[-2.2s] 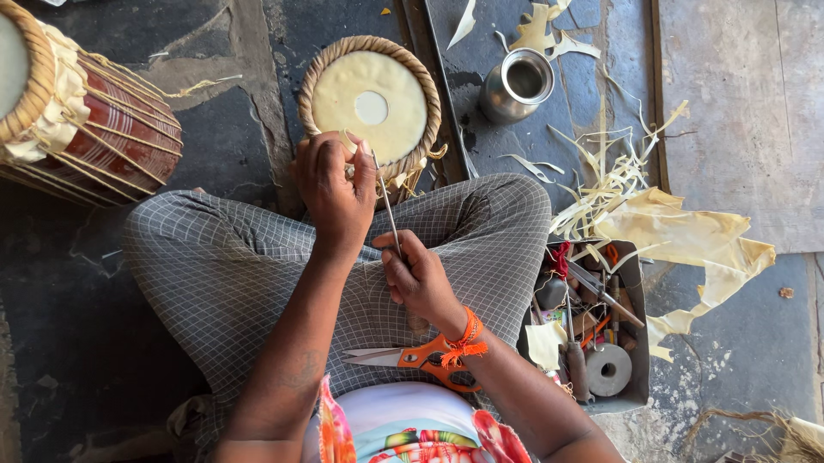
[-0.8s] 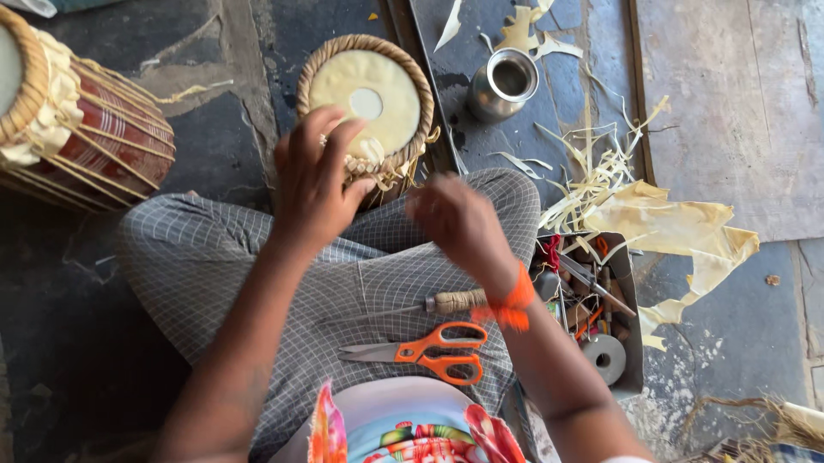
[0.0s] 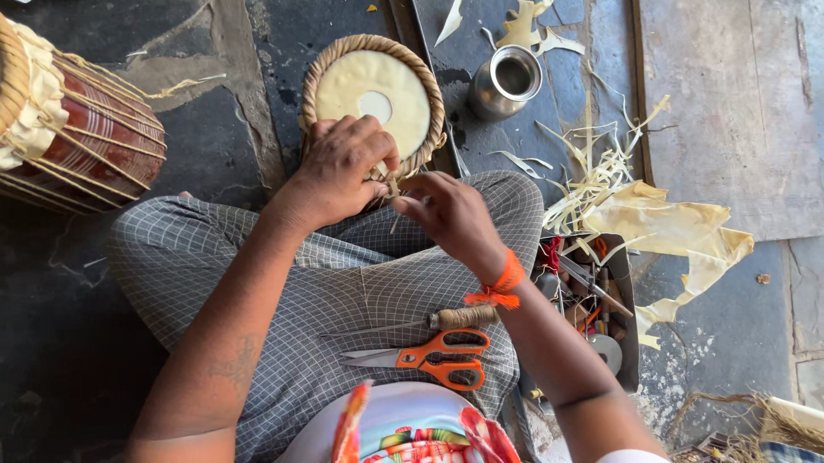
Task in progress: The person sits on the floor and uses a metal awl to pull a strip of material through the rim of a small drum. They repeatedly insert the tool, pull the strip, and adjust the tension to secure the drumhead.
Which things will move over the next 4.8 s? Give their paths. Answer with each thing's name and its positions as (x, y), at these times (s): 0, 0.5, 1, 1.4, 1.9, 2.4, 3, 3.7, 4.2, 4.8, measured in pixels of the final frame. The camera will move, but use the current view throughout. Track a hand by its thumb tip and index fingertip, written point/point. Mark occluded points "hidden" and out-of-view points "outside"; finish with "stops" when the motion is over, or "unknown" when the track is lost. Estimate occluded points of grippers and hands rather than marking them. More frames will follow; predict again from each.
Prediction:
metal awl with wooden handle: (438, 320) (438, 320) (438, 320) (438, 320) (438, 320) (438, 320) (475, 274) (400, 161) (346, 90) (573, 89)
small drum with braided rim: (373, 111) (375, 114) (377, 107) (373, 111) (372, 105) (372, 101) (370, 127) (366, 120) stops
thin rawhide lacing strip: (394, 199) (403, 199) (402, 187) (401, 202) (396, 188) (395, 182) (381, 223) stops
left hand: (387, 190)/(389, 167) (391, 192)/(390, 165) (396, 186)/(392, 157) (378, 189)/(395, 150) (377, 183)/(392, 152) (376, 176)/(394, 140) (330, 135)/(306, 82) (327, 133)/(308, 83) (307, 134)/(307, 83) (304, 136)/(300, 91)
right hand: (401, 205)/(410, 196) (406, 215)/(417, 209) (411, 200)/(412, 194) (404, 207)/(410, 188) (383, 199)/(405, 189) (382, 192)/(403, 199) (462, 287)/(458, 281) (350, 147)/(373, 170) (329, 117)/(350, 60) (579, 103)/(593, 88)

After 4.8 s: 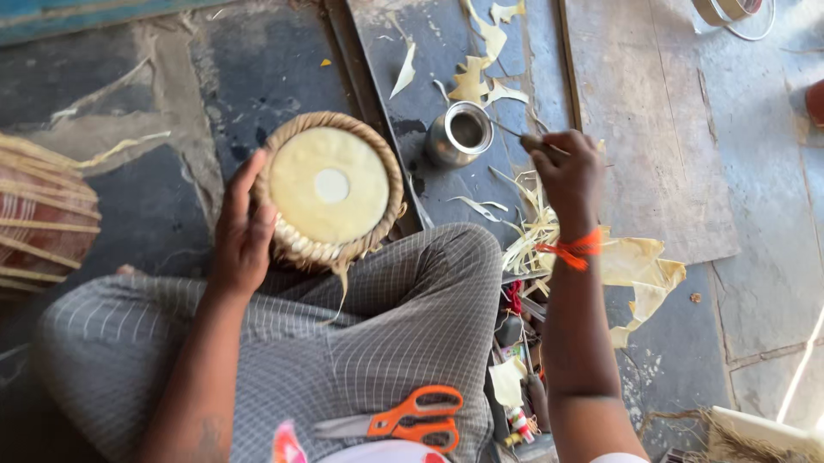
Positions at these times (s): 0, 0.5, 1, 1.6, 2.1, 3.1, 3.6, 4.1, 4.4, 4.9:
metal awl with wooden handle: (530, 141) (539, 122) (487, 137) (393, 139) (326, 143) (336, 196) (336, 184) (348, 183) (366, 124) (386, 120)
small drum with braided rim: (330, 192) (338, 194) (330, 188) (328, 187) (323, 187) (327, 211) (329, 218) (344, 199) (352, 186) (354, 182)
left hand: (267, 209)/(260, 158) (279, 209)/(266, 160) (324, 204)/(319, 176) (313, 205)/(313, 178) (308, 203)/(306, 173) (315, 195)/(312, 165) (314, 186)/(299, 161) (322, 154)/(301, 115) (331, 151)/(303, 114) (324, 143)/(300, 108)
right hand: (537, 156)/(549, 143) (567, 115)/(584, 108) (600, 63)/(550, 31) (483, 17)/(417, 15) (368, 30)/(339, 57) (333, 126)/(326, 120) (305, 89)/(303, 80) (356, 97)/(335, 65) (410, 11)/(375, 65) (443, 3)/(398, 62)

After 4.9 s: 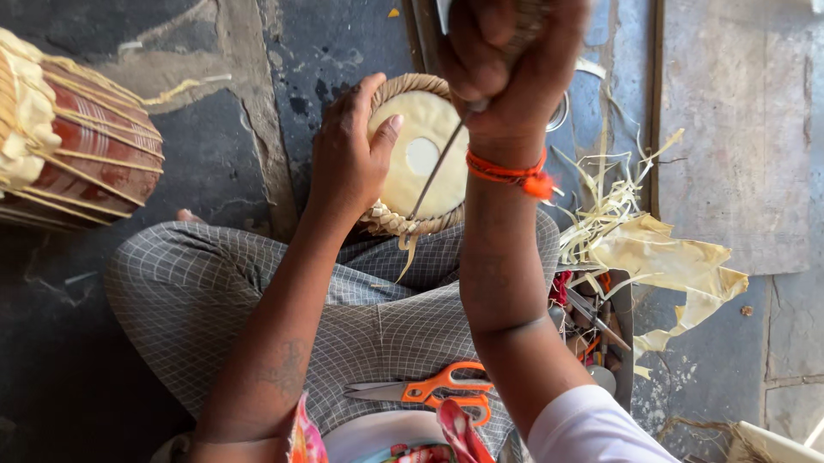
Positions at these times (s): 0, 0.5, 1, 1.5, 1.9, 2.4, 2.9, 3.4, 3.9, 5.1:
metal awl with wooden handle: (476, 100) (416, 140) (407, 146) (401, 167) (402, 160) (405, 127) (407, 124) (409, 122) (410, 117) (429, 273)
small drum with braided rim: (417, 159) (411, 172) (406, 173) (392, 157) (392, 157) (392, 157) (392, 157) (392, 157) (392, 157) (399, 156)
left hand: (396, 115)/(376, 74) (377, 105)/(374, 75) (372, 106)/(368, 72) (365, 216)/(354, 213) (382, 250)/(374, 250) (372, 243)/(368, 239) (381, 249)/(377, 241) (380, 249)/(377, 242) (389, 251)/(382, 242) (398, 105)/(385, 63)
right hand: outside/(515, 38) (438, 12)/(421, 49) (411, 56)/(421, 28) (401, 44)/(419, 30) (402, 43)/(417, 37) (417, 37)/(404, 65) (425, 42)/(403, 72) (424, 41)/(403, 72) (428, 36)/(406, 68) (464, 316)/(422, 259)

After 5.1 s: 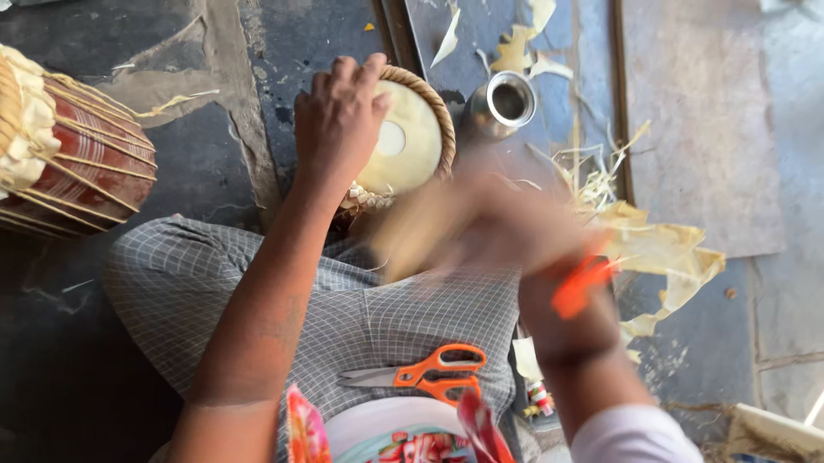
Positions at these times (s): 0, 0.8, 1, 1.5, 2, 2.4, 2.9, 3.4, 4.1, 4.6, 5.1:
metal awl with wooden handle: (418, 238) (369, 380) (369, 380) (369, 380) (337, 385) (506, 274) (555, 94) (599, 159) (457, 124) (422, 114) (383, 103)
small drum with braided rim: (390, 144) (392, 149) (394, 141) (394, 141) (390, 142) (389, 145) (385, 142) (380, 146) (376, 153) (330, 137) (390, 160)
left hand: (389, 97)/(377, 59) (388, 211)/(376, 189) (392, 211)/(376, 187) (394, 208)/(376, 187) (390, 212)/(375, 186) (394, 205)/(389, 184) (403, 186)/(390, 181) (395, 182)/(384, 174) (388, 179)/(376, 176) (387, 180)/(385, 176) (395, 177)/(382, 180)
right hand: (450, 260)/(410, 209) (396, 187)/(406, 182) (390, 202)/(400, 186) (398, 176)/(401, 174) (351, 385)/(344, 364) (478, 298)/(493, 248) (561, 88)/(592, 71) (688, 91)/(659, 75) (583, 44)/(551, 47) (535, 54)/(500, 67) (374, 8)/(355, 47)

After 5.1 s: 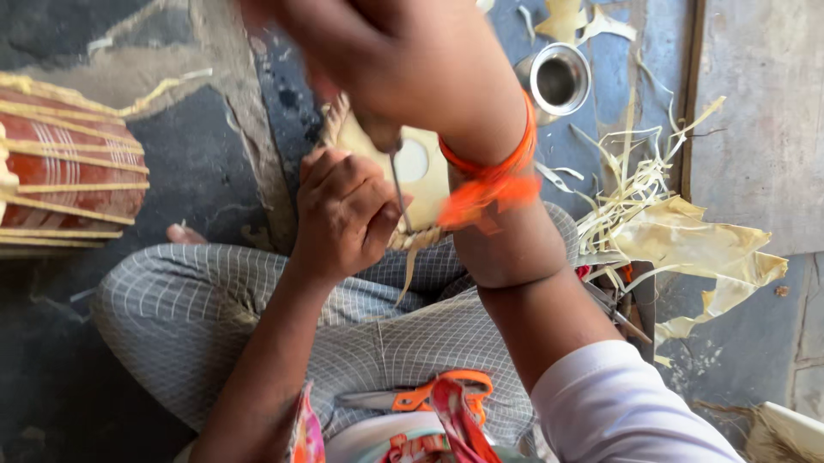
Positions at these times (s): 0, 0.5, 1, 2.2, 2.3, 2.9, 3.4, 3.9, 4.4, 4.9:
metal awl with wooden handle: (388, 139) (452, 196) (427, 274) (443, 159) (455, 188) (448, 175) stops
small drum with braided rim: (402, 170) (430, 186) (443, 177) (426, 179) stops
thin rawhide lacing strip: (409, 274) (409, 274) (409, 274) (394, 224) (396, 260) (395, 276) (391, 278) (393, 272) (388, 248) (389, 250)
left hand: (408, 200)/(393, 199) (431, 165)/(407, 104) (449, 156)/(426, 77) (399, 245)/(393, 243) (403, 262)/(399, 261) (405, 286)/(393, 280) (401, 295)/(395, 291) (398, 267)/(397, 256) (384, 239)/(384, 240) (393, 246)/(393, 242)
right hand: (367, 11)/(345, 62) (527, 73)/(478, 114) (541, 149)/(495, 141) (486, 19)/(446, 13) (505, 90)/(491, 40) (422, 284)/(410, 285) (411, 283)/(406, 277) (417, 281)/(425, 274) (432, 255)/(434, 245) (417, 261)/(424, 252)

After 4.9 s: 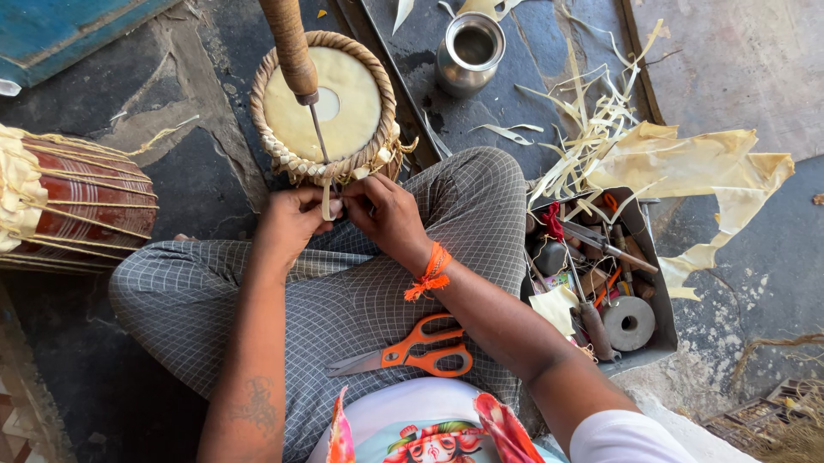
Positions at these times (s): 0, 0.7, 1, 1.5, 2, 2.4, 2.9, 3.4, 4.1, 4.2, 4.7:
metal awl with wooden handle: (305, 90) (301, 89) (327, 86) (275, 30) (356, 266) (348, 341) (348, 341) (348, 341) (348, 341) (330, 376) (400, 49)
small drum with braided rim: (324, 113) (324, 113) (324, 113) (326, 101) (330, 98) (328, 110) (317, 102) (319, 101) (323, 115) (321, 120) (319, 113)
thin rawhide lacing strip: (327, 202) (335, 202) (346, 202) (343, 172) (338, 128) (336, 137) (357, 137) (359, 153) hidden hidden hidden
left hand: (337, 204)/(339, 203) (341, 205)/(344, 203) (337, 207)/(316, 196) (334, 178)/(352, 151) (331, 171)/(318, 142) (328, 170)/(315, 149) (336, 175)/(321, 153) (347, 166)/(320, 156) (349, 163)/(327, 140) (349, 158)/(329, 149) (349, 151)/(332, 152)
right hand: (348, 203)/(350, 192) (306, 56)/(317, 23) (286, 1)/outside (252, 10)/outside (327, 294)/(302, 268) (345, 165)/(344, 135) (340, 144)/(347, 135) (337, 150)/(329, 136) (401, 223)/(378, 226) (349, 367)/(334, 354) (429, 105)/(406, 49)

